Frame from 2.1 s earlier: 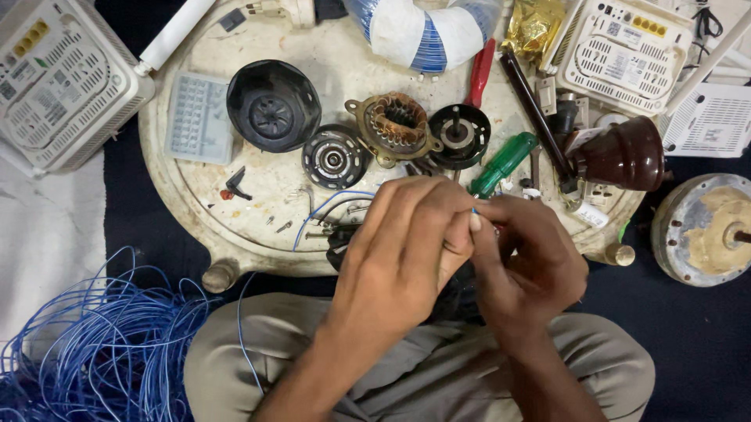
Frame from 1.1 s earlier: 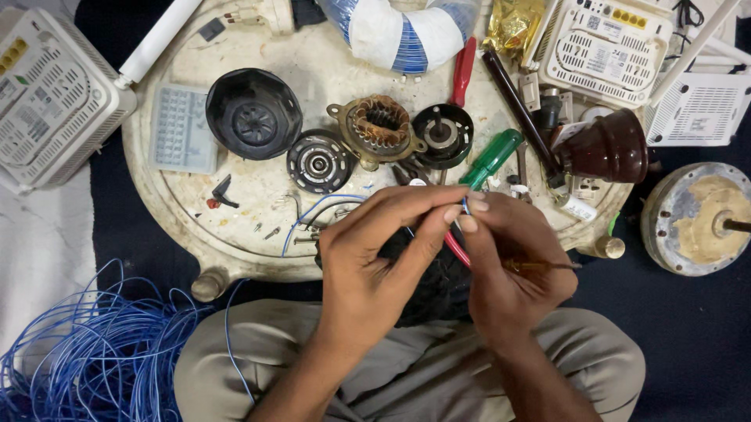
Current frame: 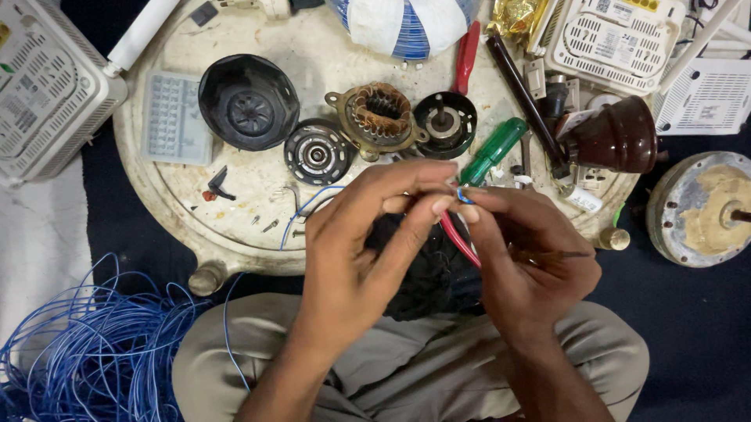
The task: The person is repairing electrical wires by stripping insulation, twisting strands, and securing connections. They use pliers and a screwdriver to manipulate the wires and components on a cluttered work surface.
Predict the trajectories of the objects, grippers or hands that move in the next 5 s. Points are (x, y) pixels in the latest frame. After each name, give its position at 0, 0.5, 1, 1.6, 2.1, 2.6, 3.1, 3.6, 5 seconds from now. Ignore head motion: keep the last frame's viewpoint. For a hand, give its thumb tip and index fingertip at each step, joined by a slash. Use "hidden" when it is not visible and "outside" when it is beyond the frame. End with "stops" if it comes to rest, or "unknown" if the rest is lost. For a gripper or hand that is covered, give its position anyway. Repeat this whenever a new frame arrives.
yellow-handled screwdriver: (542, 257) (525, 283) (526, 284) (516, 285) (519, 256) (523, 231) (528, 228) (530, 226) (476, 283)
short blue wire: (462, 196) (460, 195) (459, 194) (449, 196) (446, 201) (447, 205) (450, 223) (446, 200) (451, 204)
left hand: (427, 212)/(429, 179) (447, 214)/(442, 191) (442, 212)/(441, 189) (446, 214)/(433, 192) (450, 212)/(425, 195) (443, 227)/(428, 199) (439, 224)/(456, 186) (422, 198)/(422, 177) (436, 208)/(439, 196)
right hand: (476, 209)/(484, 192) (468, 210)/(487, 201) (461, 209)/(481, 200) (454, 209)/(473, 199) (458, 208)/(469, 196) (463, 217)/(465, 200) (469, 207)/(465, 195) (470, 209)/(476, 179) (477, 236)/(425, 276)

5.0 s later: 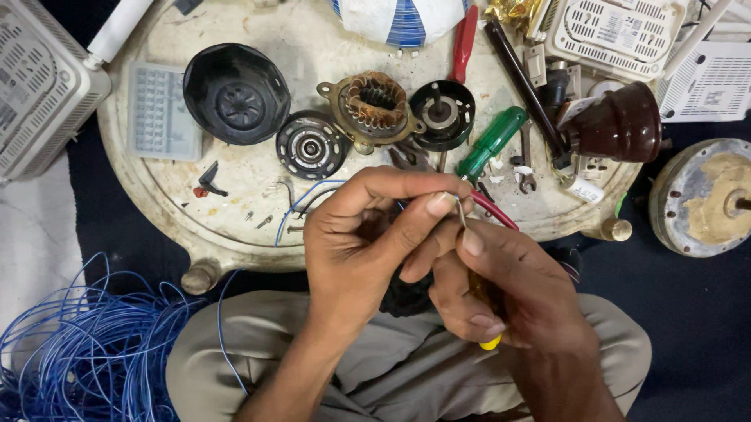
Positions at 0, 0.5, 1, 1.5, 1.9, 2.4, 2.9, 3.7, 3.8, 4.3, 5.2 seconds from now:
yellow-handled screwdriver: (478, 281) (479, 286) (473, 284) (481, 283) (479, 266) (453, 232) (467, 229) (489, 225) (498, 231) (504, 250) (502, 247)
white capacitor with leads: hidden (416, 174) (419, 173) (423, 172) (435, 172) hidden hidden hidden hidden hidden (419, 177)
short blue wire: (452, 198) (455, 199) (457, 199) (471, 178) (440, 172) (455, 193) (444, 184) (435, 197) (445, 197) (462, 209) (437, 207)
left hand: (436, 202)/(439, 190) (436, 205)/(441, 193) (432, 207)/(442, 193) (435, 212)/(444, 198) (444, 213)/(446, 197) (440, 216)/(433, 189) (448, 208)/(427, 184) (415, 191)/(423, 177) (428, 196)/(436, 175) (441, 217)/(443, 192) (422, 185)/(434, 208)
right hand: (479, 232)/(424, 273) (471, 236)/(420, 269) (469, 238)/(426, 270) (471, 238)/(431, 268) (463, 235)/(431, 237) (466, 218)/(429, 203) (440, 209)/(438, 205) (461, 209)/(456, 191) (453, 211)/(462, 197) (465, 222)/(469, 203) (457, 219)/(457, 212)

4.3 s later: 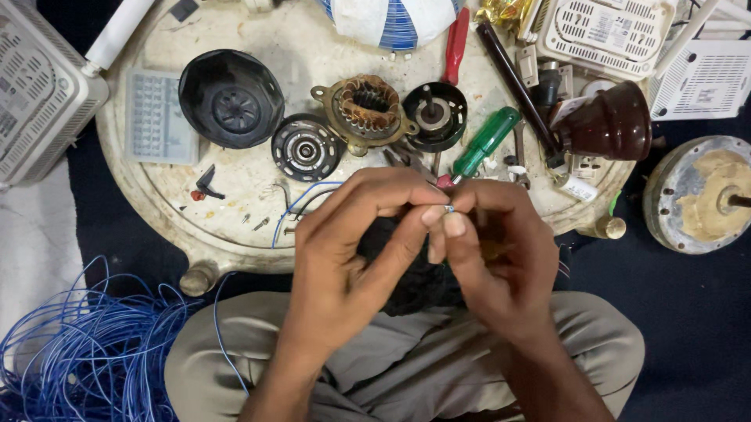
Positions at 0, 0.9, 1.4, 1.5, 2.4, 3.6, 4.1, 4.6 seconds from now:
yellow-handled screwdriver: (490, 249) (489, 246) (478, 242) (477, 246) (508, 248) (464, 231) (475, 206) (485, 184)
white capacitor with leads: hidden (407, 178) (408, 180) (407, 180) (399, 181) (414, 183) (409, 193) (413, 202)
short blue wire: (448, 209) (425, 206) (416, 182) (417, 183) (419, 188) (420, 194) (460, 204) (430, 181)
long blue wire: (305, 193) (305, 193) (305, 193) (305, 193) (305, 193) (305, 193) (305, 193) (303, 218)
left hand: (427, 216)/(427, 192) (408, 185)/(421, 207) (420, 201)/(406, 211) (414, 198)/(410, 203) (293, 137)/(297, 110) (377, 193)/(389, 156) (366, 198)/(376, 178) (392, 195)/(391, 185)
right hand: (452, 221)/(455, 202) (445, 218)/(445, 212) (432, 218)/(434, 208) (437, 223)/(437, 215) (473, 206)/(470, 210) (445, 191)/(419, 200) (486, 155)/(491, 143) (430, 181)/(433, 169)

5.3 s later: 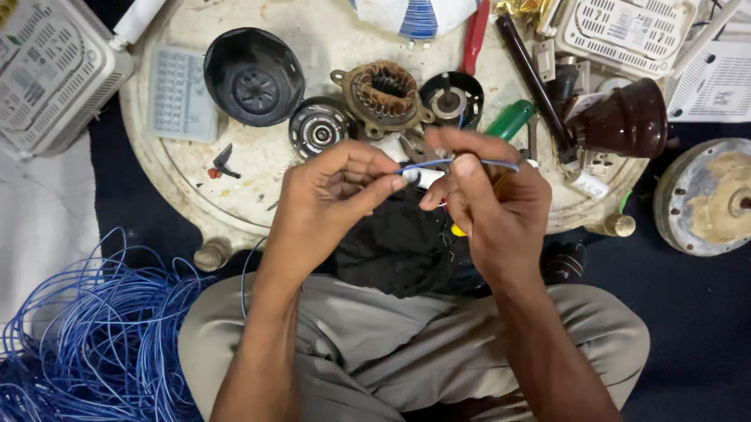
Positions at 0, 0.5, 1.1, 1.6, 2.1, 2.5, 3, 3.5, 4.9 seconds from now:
yellow-handled screwdriver: (481, 205) (496, 190) hidden hidden hidden hidden (513, 220) (506, 216) (499, 207)
long blue wire: (428, 164) (420, 204) (390, 224) (417, 211) (423, 208) (418, 236) (415, 223) (425, 212) (454, 236)
left hand: (395, 186)/(390, 170) (416, 185)/(396, 124) (406, 158)/(422, 139) (415, 181)/(424, 176) (421, 184)/(420, 169) (417, 177)/(419, 165) (420, 188)/(424, 168) (429, 178)/(424, 158) (417, 176)/(419, 153)
right hand: (466, 158)/(450, 136) (460, 160)/(446, 140) (430, 191)/(430, 168) (444, 195)/(450, 179) (450, 185)/(464, 168) (436, 190)/(441, 175) (463, 195)/(466, 182) (459, 189)/(453, 179) (455, 179)/(449, 164)

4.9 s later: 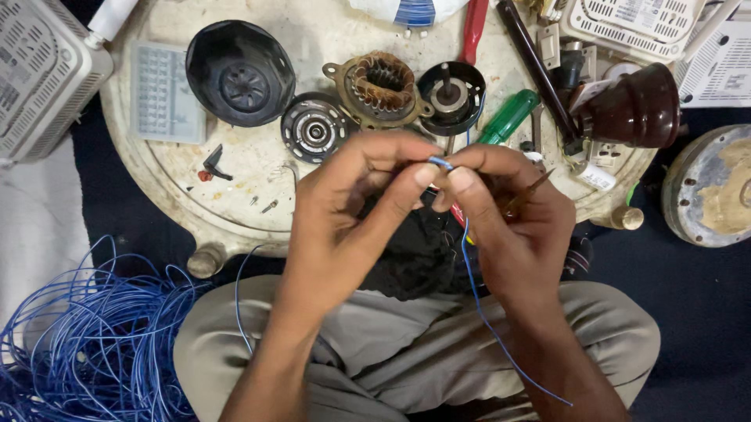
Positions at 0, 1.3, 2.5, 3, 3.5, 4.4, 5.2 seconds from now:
yellow-handled screwdriver: (509, 209) (488, 228) (483, 232) (485, 219) (505, 207) (487, 198) (512, 234)
long blue wire: (472, 281) (432, 176) (520, 289) (518, 297) (517, 317) (507, 320) (507, 333)
left hand: (420, 178)/(422, 153) (446, 193)/(410, 168) (434, 199)/(431, 174) (419, 177)/(428, 171) (433, 193)/(441, 163) (442, 187)/(423, 162) (447, 194)/(433, 171)
right hand: (461, 177)/(455, 161) (449, 182)/(448, 176) (463, 186)/(453, 195) (463, 176)/(450, 203) (465, 182)/(449, 179) (454, 178)/(447, 172) (465, 178)/(482, 172)

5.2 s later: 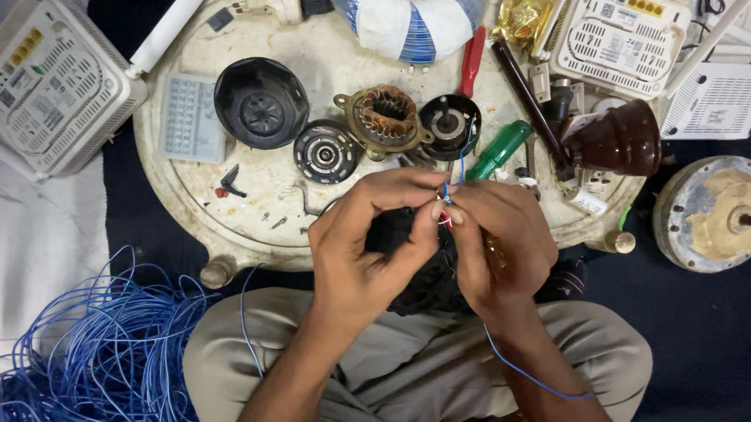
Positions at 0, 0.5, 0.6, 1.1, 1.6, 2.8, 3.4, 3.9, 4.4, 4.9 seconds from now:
yellow-handled screwdriver: (493, 249) hidden hidden hidden hidden (488, 231) (472, 221) (474, 224) (461, 224) hidden
long blue wire: (488, 334) (483, 310) (478, 302) (460, 304) (448, 310) (456, 311) (452, 311) (482, 317) (469, 319) (464, 320)
left hand: (436, 213)/(423, 192) (427, 205)/(433, 181) (428, 203)/(434, 181) (425, 199)/(435, 179) (423, 195)/(434, 175) (422, 204)/(424, 186) (433, 216)/(412, 192) (431, 216)/(414, 189) (414, 202)/(398, 179) (418, 202)/(401, 182)
right hand: (453, 200)/(466, 195) (449, 195)/(469, 190) (452, 207)/(470, 196) (443, 208)/(461, 192) (447, 204)/(450, 188) (437, 211)/(448, 194) (438, 205)/(430, 203) (439, 207)/(431, 207) (420, 201)/(425, 183) (433, 202)/(429, 193)

